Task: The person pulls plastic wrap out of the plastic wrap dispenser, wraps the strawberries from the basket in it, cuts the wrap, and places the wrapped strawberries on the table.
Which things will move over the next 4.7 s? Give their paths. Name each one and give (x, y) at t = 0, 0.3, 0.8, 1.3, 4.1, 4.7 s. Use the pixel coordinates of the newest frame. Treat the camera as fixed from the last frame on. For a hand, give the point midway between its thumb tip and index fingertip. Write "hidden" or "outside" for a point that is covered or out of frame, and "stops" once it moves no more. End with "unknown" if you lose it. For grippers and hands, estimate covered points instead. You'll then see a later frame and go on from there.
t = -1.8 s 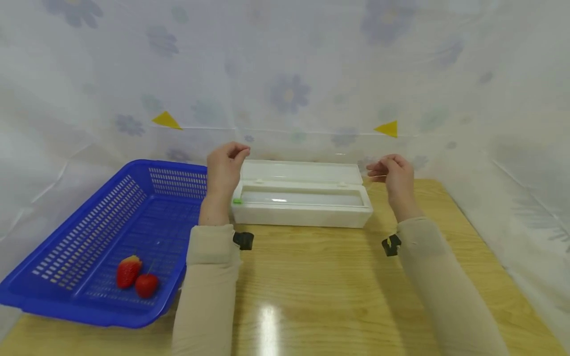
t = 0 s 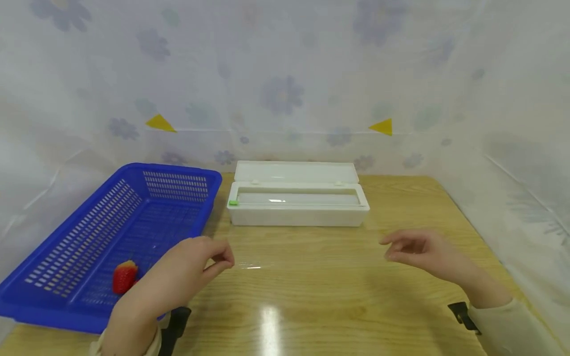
clear plastic wrap sheet: (305, 233) (305, 241) (305, 248) (302, 253) stops
left hand: (235, 268) (236, 283) (237, 298) (237, 301) unknown
right hand: (389, 253) (389, 268) (380, 285) (370, 291) (369, 304) (368, 303)

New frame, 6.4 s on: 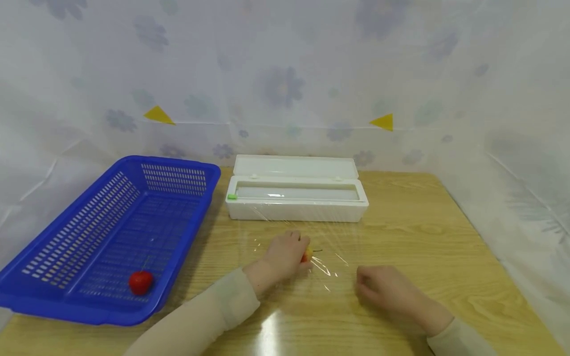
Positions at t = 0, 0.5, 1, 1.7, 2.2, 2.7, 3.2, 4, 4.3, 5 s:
clear plastic wrap sheet: (313, 251) (305, 238) (303, 237) (302, 235) stops
left hand: (312, 257) (312, 269) (305, 262) (305, 258) (305, 257) (301, 258) (297, 256) (260, 250) unknown
right hand: (362, 288) (365, 274) (365, 271) (346, 262) (312, 263) (307, 263) stops

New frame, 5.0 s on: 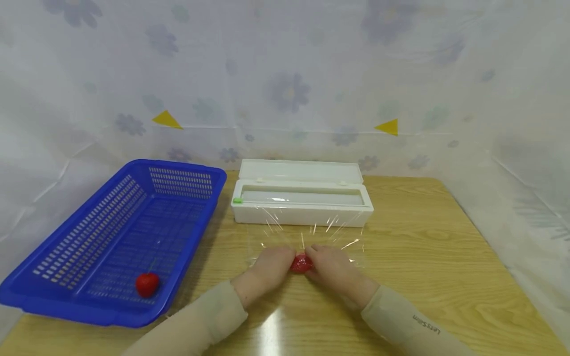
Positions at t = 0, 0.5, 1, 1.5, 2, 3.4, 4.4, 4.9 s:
red strawberry with yellow top: (302, 263) (300, 263) (301, 258) (300, 251) (300, 246) (302, 238) stops
left hand: (293, 264) (291, 263) (291, 261) (289, 253) (285, 242) (289, 236) (289, 231) (284, 225)
right hand: (311, 267) (312, 265) (311, 261) (308, 253) (308, 246) (315, 242) (324, 241) (324, 244)

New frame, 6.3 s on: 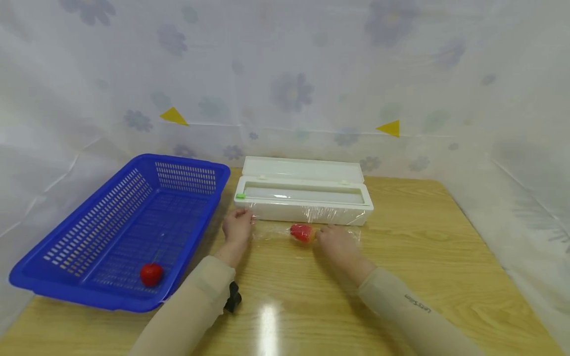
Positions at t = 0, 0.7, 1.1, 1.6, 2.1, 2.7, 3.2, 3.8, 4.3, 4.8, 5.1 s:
clear plastic wrap sheet: (304, 225) (297, 225) (291, 228) (276, 218) stops
green sliding cutter: (240, 197) (240, 197) (240, 197) (240, 197) (243, 196) (244, 196) (246, 197) (256, 197) (262, 197) (267, 198) (271, 198)
right hand: (325, 243) (321, 239) (314, 223) (249, 195) (247, 196) (249, 198) (251, 198) (260, 198) (265, 198) (270, 198) (275, 199)

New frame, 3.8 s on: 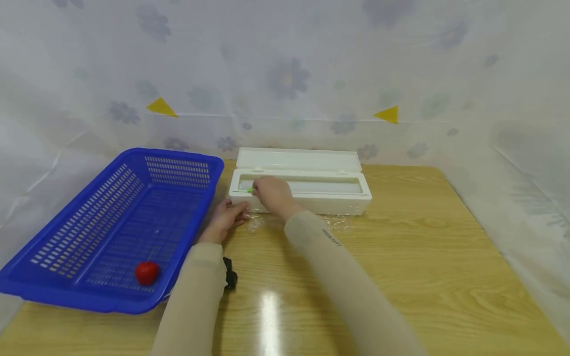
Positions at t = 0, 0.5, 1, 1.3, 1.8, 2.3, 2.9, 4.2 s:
green sliding cutter: (251, 191) (257, 191) (263, 192) (266, 192) (280, 192) (286, 191) (298, 192) (323, 192)
right hand: (255, 191) (261, 192) (266, 192) (270, 193) (282, 193) (289, 193) (300, 193) (327, 194)

